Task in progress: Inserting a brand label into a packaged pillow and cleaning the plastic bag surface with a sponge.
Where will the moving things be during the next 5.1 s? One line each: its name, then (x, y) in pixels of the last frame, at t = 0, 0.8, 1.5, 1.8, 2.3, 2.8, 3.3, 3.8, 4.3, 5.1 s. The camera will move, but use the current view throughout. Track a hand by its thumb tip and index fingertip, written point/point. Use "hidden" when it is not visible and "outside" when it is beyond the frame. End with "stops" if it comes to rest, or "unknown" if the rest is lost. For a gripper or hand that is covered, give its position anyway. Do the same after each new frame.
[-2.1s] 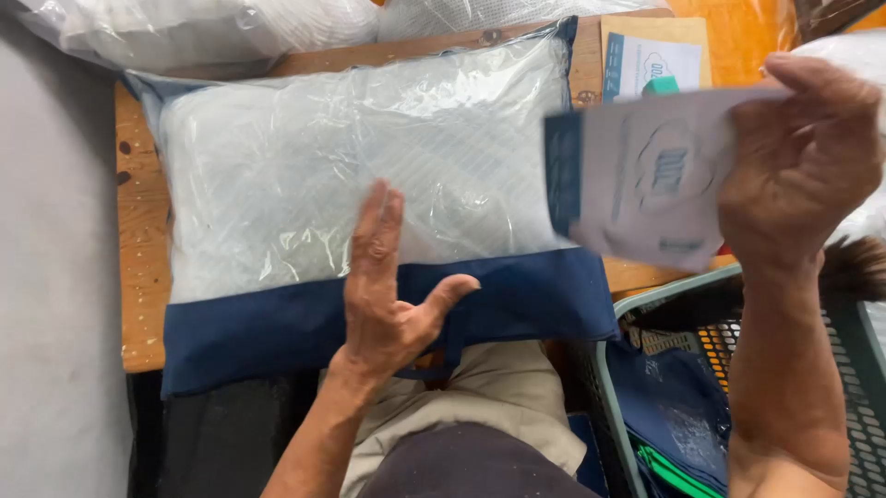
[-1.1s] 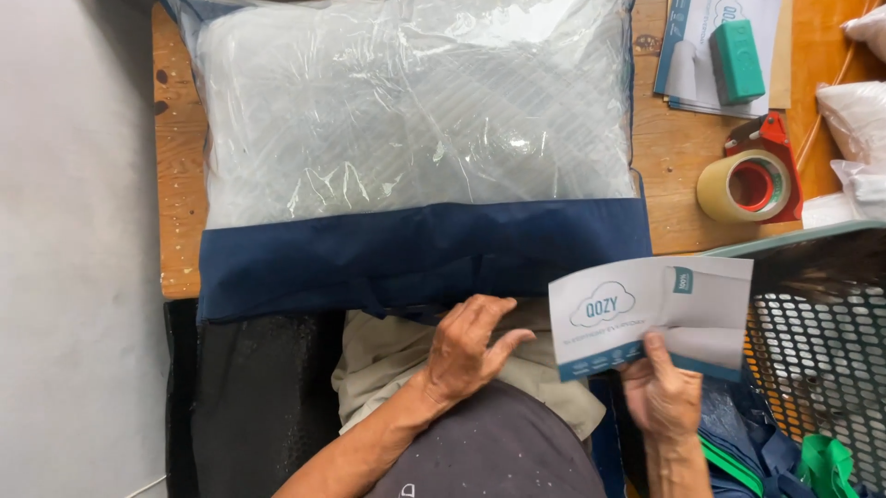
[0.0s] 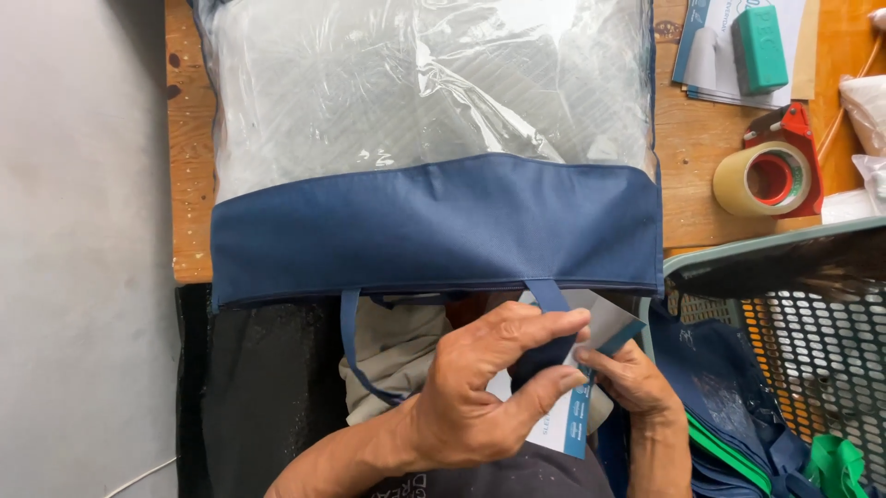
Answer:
QOZY brand label card: (574, 367) (436, 222) (458, 139) (438, 129) (415, 83) stops
pillow in clear and navy bag: (436, 131) (410, 116) (400, 120) (394, 123) (383, 130) (402, 117) (432, 135) (437, 132) (439, 146) (430, 149)
left hand: (580, 374)/(579, 313) (603, 391)/(610, 335) (595, 403)/(607, 359) (585, 408)/(601, 361) (582, 406)/(599, 374) (498, 327)/(457, 199) (501, 147)/(460, 47) (505, 164)/(465, 71) (267, 239)/(219, 211) (228, 294)/(221, 287)
right hand: (579, 351)/(578, 342) (538, 274)/(533, 270) (486, 204)/(475, 207) (448, 170)/(435, 182) (434, 137)/(430, 160) (464, 391)/(455, 374) (522, 176)/(566, 95) (509, 190)/(538, 128) (475, 292)/(485, 267) (224, 329)/(242, 322)

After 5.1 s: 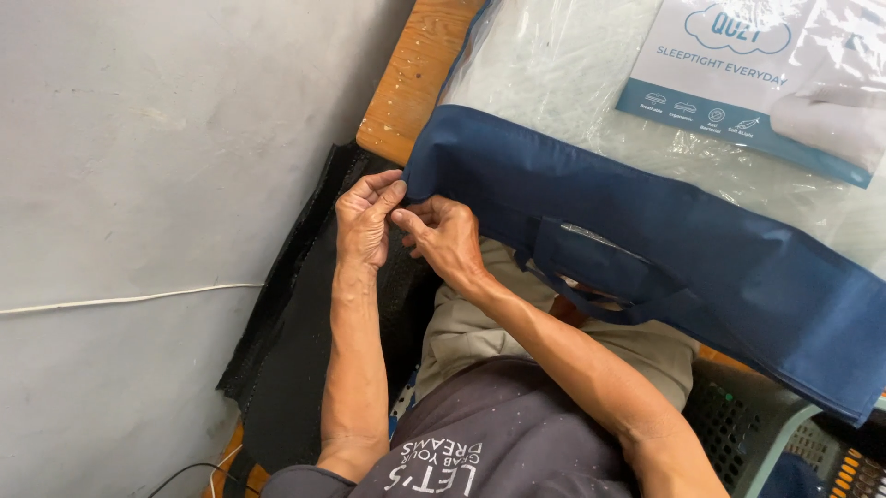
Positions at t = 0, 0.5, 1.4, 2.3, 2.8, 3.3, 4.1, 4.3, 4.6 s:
pillow in clear and navy bag: (692, 145) (688, 149) (691, 148) (704, 142) (694, 142) (698, 146) stops
left hand: (403, 182)/(396, 172) (400, 181)/(401, 180) (396, 166)/(390, 161) (390, 152)/(385, 148) (440, 179)/(434, 181) (460, 195)/(459, 198) (455, 187)/(460, 197) (452, 184)/(456, 191) (451, 179)/(455, 188)
right hand: (395, 214)/(405, 215) (402, 189)/(405, 207) (417, 200)/(414, 209) (452, 214)/(456, 222) (536, 241)/(541, 226) (493, 236)/(482, 228) (489, 221)/(496, 227) (520, 225)/(524, 237) (558, 247)/(563, 256)

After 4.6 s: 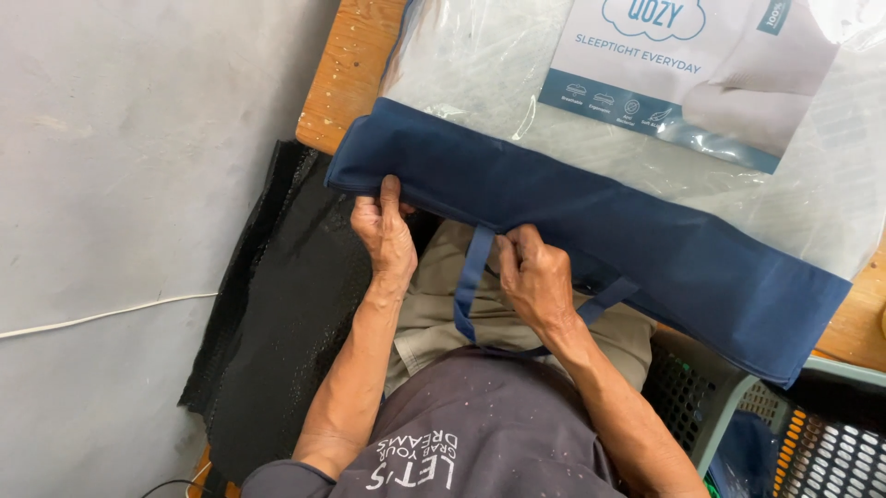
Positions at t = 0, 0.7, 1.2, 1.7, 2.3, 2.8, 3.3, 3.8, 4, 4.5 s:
pillow in clear and navy bag: (637, 131) (637, 134) (632, 132) (628, 129) (637, 127) (624, 121) stops
left hand: (390, 175)/(397, 184) (453, 233)/(437, 243) (538, 233)/(527, 248) (531, 232)/(525, 250) (531, 236)/(529, 257) (541, 229)/(534, 251) (565, 246)/(567, 241) (553, 246)/(557, 235) (553, 244)/(556, 231) (559, 242)/(563, 229)
right hand: (504, 239)/(509, 248) (611, 287)/(606, 286) (599, 285)/(599, 286) (530, 244)/(532, 261) (551, 245)/(541, 270) (615, 301)/(599, 333) (669, 319)/(653, 330) (710, 354)/(698, 360) (728, 370)/(718, 377) (787, 398)/(773, 403)

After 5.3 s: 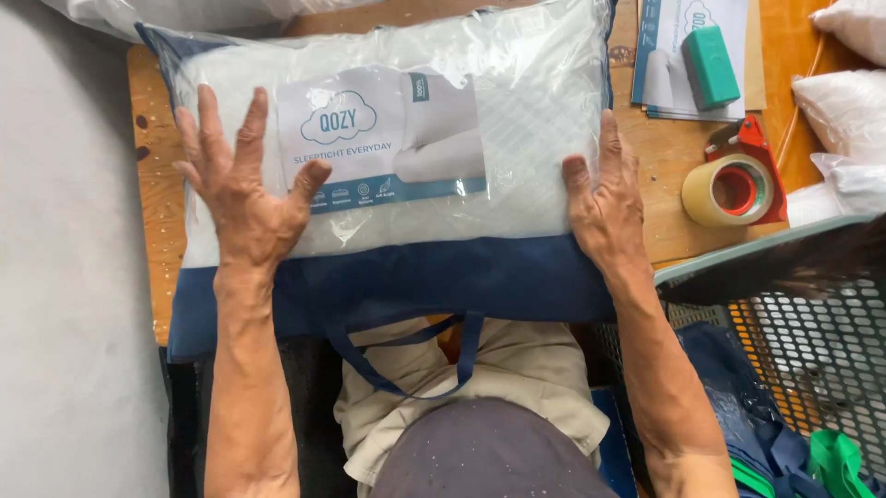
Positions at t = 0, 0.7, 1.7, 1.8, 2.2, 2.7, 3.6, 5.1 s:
pillow in clear and navy bag: (395, 173) (397, 161) (385, 175) (387, 176) (399, 169) (400, 181) (415, 172) (414, 176)
green sponge: (710, 66) (700, 47) outside outside (432, 16) outside outside (609, 115)
left hand: (330, 173)/(270, 100) (405, 85)/(359, 28) (424, 153)/(355, 78) (423, 152)/(354, 79) (421, 148)/(356, 79) (425, 130)/(363, 63) (435, 147)/(361, 57) (420, 111)/(359, 49)
right hand: (577, 158)/(606, 111) (695, 81)/(723, 61) outside outside (457, 54)/(429, 27) (587, 17)/outside (628, 27)/outside (602, 134)/(609, 107)

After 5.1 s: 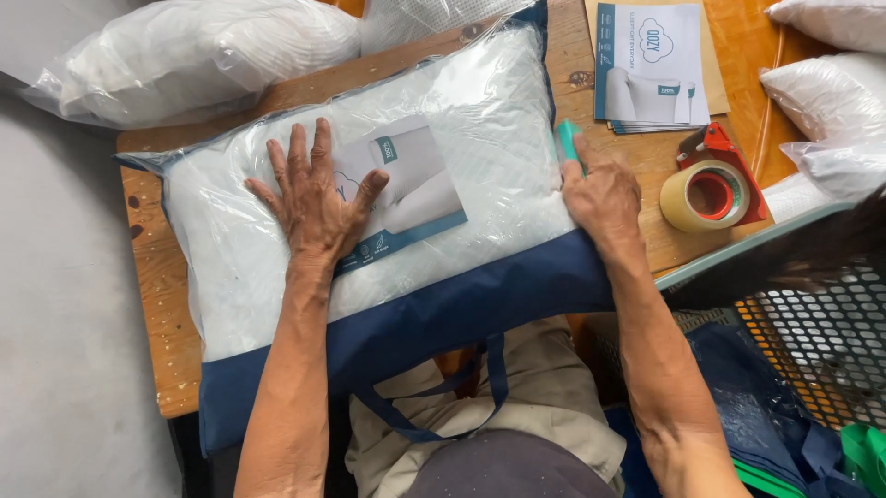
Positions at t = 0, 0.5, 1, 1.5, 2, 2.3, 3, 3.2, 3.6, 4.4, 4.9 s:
pillow in clear and navy bag: (388, 228) (400, 230) (391, 232) (399, 218) (394, 223) (393, 221) (394, 217) (395, 213) (391, 206) (392, 210) (389, 214)
green sponge: (569, 145) (376, 232) (586, 176) (479, 211) (625, 171) (401, 277) (626, 207) (420, 297) (607, 214) (646, 207) (622, 171)
left hand: (384, 169)/(321, 118) (364, 159)/(320, 121) (378, 163)/(317, 113) (402, 179)/(382, 131) (404, 174)/(383, 128) (400, 167)/(379, 124) (405, 163)/(378, 120) (402, 158)/(379, 116) (404, 158)/(376, 111) (400, 167)/(371, 116) (403, 179)/(372, 125)
right hand: (566, 162)/(570, 135) (396, 269)/(361, 225) (587, 192)/(588, 160) (479, 251)/(463, 205) (616, 197)/(650, 158) (429, 292)/(381, 283) (608, 231)/(656, 189) (439, 313)/(407, 307) (584, 233)/(620, 202) (639, 226)/(670, 196) (609, 195)/(654, 157)

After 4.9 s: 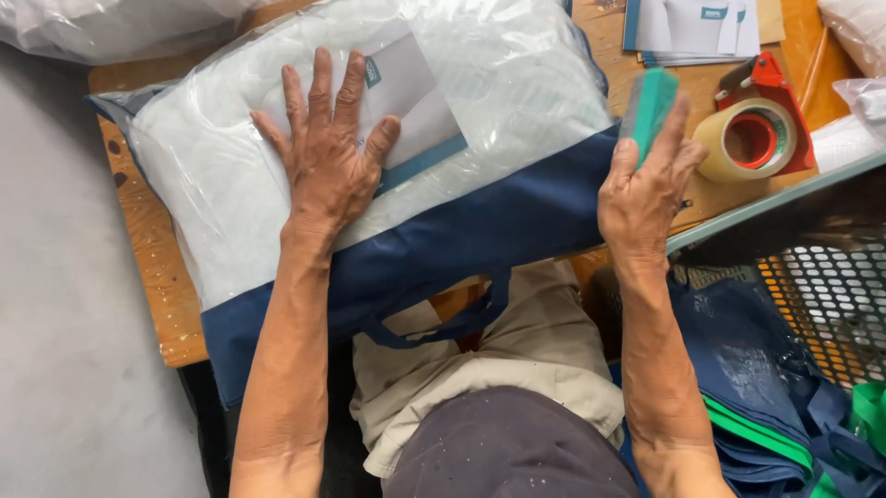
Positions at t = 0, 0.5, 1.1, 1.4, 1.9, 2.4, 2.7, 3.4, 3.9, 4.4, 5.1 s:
pillow in clear and navy bag: (381, 163) (381, 168) (393, 159) (392, 157) (391, 157) (393, 149) (402, 151) (399, 143) (400, 149) (385, 152) (349, 160)
green sponge: (649, 113) (623, 118) (495, 274) (511, 219) (698, 182) (608, 103) outside outside (628, 34) (636, 228) (432, 133)
left hand: (394, 122)/(357, 56) (400, 123)/(361, 58) (392, 99)/(362, 47) (387, 107)/(359, 52) (389, 109)/(362, 55) (472, 69)/outside (464, 88)/(417, 2) (458, 99)/(410, 12) (467, 109)/(418, 19) (465, 98)/(408, 16) (440, 161)/(414, 64)
right hand: (631, 142)/(689, 96) (626, 140)/(638, 105) (494, 289)/(536, 259) (512, 234)/(556, 234) (662, 203)/(719, 185) (600, 129)/(619, 67) outside outside (639, 28)/(632, 16) (645, 221)/(627, 211) (416, 170)/(413, 90)

